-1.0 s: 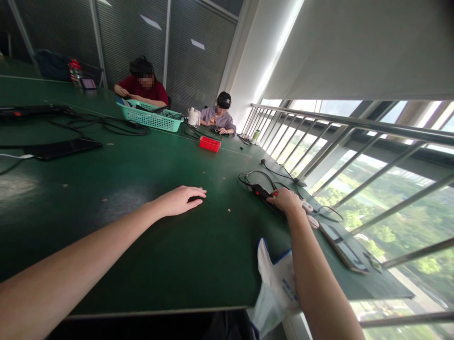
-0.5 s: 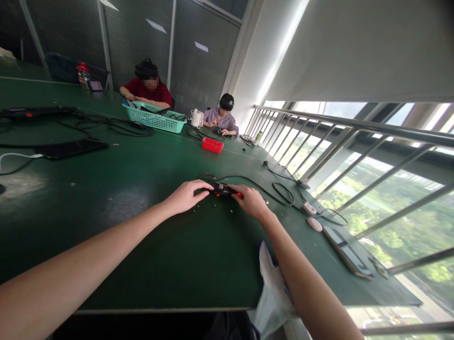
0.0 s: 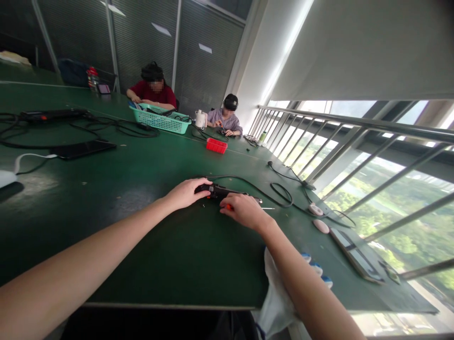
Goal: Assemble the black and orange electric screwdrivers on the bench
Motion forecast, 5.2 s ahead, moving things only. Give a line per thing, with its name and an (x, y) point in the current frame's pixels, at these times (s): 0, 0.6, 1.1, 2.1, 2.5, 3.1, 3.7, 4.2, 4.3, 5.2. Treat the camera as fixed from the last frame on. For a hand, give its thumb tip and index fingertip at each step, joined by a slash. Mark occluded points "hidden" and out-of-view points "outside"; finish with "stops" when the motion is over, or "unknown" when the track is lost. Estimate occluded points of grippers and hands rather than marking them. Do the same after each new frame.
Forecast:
orange-handled manual screwdriver: (229, 207) (232, 207) (226, 197) (221, 200) (231, 191) (229, 194) (218, 203) (232, 184) (239, 183) (228, 188)
left hand: (210, 194)/(213, 184) (205, 199)/(212, 183) (209, 202)/(214, 187) (207, 201)/(212, 187) (209, 203)/(212, 189) (209, 203)/(213, 189) (202, 198)/(209, 188) (209, 188)/(210, 186) (207, 188)/(207, 187) (203, 196)/(203, 193)
right hand: (223, 208)/(222, 206) (225, 206)/(225, 205) (221, 195)/(218, 193) (215, 199)/(214, 198) (225, 190)/(223, 188) (221, 193)/(218, 192) (211, 202)/(211, 202) (225, 189)/(225, 182) (234, 186)/(232, 176) (222, 190)/(228, 184)

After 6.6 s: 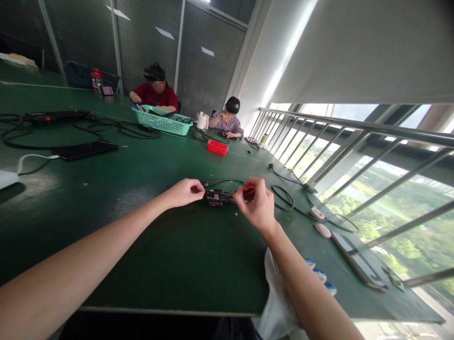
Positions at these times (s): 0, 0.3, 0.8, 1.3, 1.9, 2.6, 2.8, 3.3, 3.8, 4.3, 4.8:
orange-handled manual screwdriver: (242, 190) (238, 191) (243, 187) (239, 191) (224, 195) (225, 195) (222, 194) (238, 192) (240, 191) (248, 185) (243, 186)
right hand: (240, 190)/(245, 186) (234, 192)/(237, 186) (239, 186)/(248, 180) (235, 190)/(243, 184) (221, 199)/(225, 191) (222, 197)/(225, 190) (223, 197)/(223, 191) (233, 192)/(240, 188) (236, 192)/(238, 190) (243, 185)/(252, 179) (237, 188)/(244, 180)

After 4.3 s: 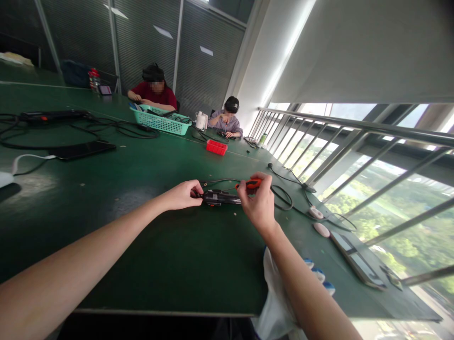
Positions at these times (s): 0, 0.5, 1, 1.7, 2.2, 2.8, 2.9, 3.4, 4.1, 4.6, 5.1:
orange-handled manual screwdriver: (246, 185) (241, 186) (225, 193) (241, 190) (239, 187) (240, 185) (241, 187) (223, 193) (230, 193) (238, 191) (243, 186)
right hand: (241, 185)/(250, 179) (235, 188)/(242, 180) (220, 194)/(225, 188) (237, 190)/(242, 186) (234, 190)/(241, 179) (234, 189)/(242, 178) (235, 189)/(242, 181) (219, 196)/(224, 186) (226, 194)/(231, 187) (233, 191)/(236, 187) (239, 185)/(247, 178)

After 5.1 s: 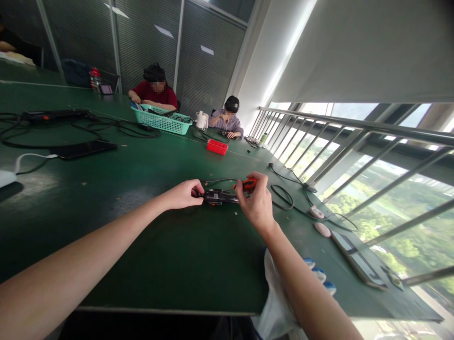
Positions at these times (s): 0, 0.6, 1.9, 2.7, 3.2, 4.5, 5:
orange-handled manual screwdriver: (244, 186) (232, 191) (238, 188) (239, 188) (226, 192) (243, 186) (244, 186)
right hand: (240, 185)/(247, 178) (227, 191)/(234, 185) (233, 191)/(238, 180) (235, 188)/(240, 182) (221, 194)/(225, 189) (236, 189)/(243, 179) (238, 186)/(244, 179)

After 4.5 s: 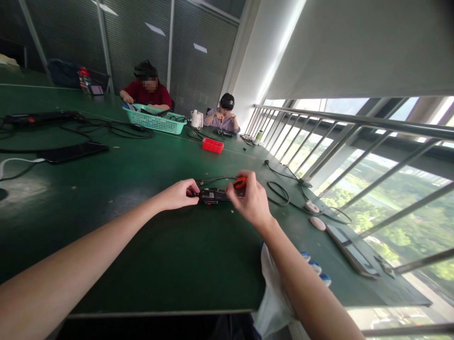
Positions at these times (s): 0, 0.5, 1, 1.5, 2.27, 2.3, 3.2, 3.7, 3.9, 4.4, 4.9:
orange-handled manual screwdriver: (238, 184) (239, 184) (237, 183) (230, 189) (216, 191) (218, 192) (236, 185) (239, 184) (237, 183) (240, 186) (233, 185)
right hand: (232, 188)/(238, 177) (233, 184)/(239, 177) (231, 183)/(237, 177) (225, 190)/(231, 182) (214, 195)/(215, 186) (215, 194)/(216, 187) (229, 190)/(236, 179) (233, 184)/(239, 179) (232, 184)/(237, 178) (233, 186)/(239, 181) (229, 188)/(233, 179)

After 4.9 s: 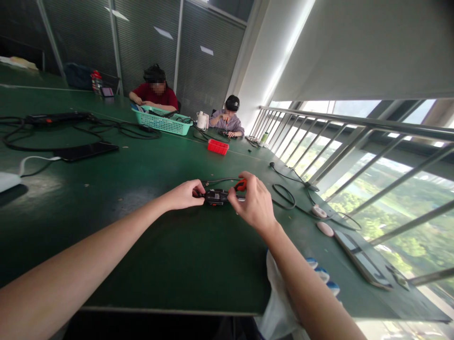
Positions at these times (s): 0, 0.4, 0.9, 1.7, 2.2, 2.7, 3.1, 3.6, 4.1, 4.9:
black corded electric screwdriver: (225, 197) (220, 197) (225, 197) (225, 197) (226, 196) (226, 197) (227, 198) (270, 197) (269, 198) (270, 202)
orange-handled manual screwdriver: (239, 186) (227, 190) (238, 189) (242, 185) (240, 190) (245, 188) (234, 198) (276, 193) (274, 193) (277, 173)
left hand: (204, 201)/(204, 194) (205, 201)/(204, 195) (205, 201)/(204, 195) (205, 201)/(204, 194) (205, 202)/(204, 195) (205, 201)/(204, 195) (208, 200)/(211, 193) stops
right hand: (234, 189)/(239, 180) (222, 192)/(228, 185) (235, 187)/(237, 185) (239, 186)/(242, 179) (237, 188)/(240, 186) (240, 192)/(240, 187) (227, 205)/(222, 189) (265, 200)/(271, 194) (263, 203)/(267, 195) (269, 174)/(274, 172)

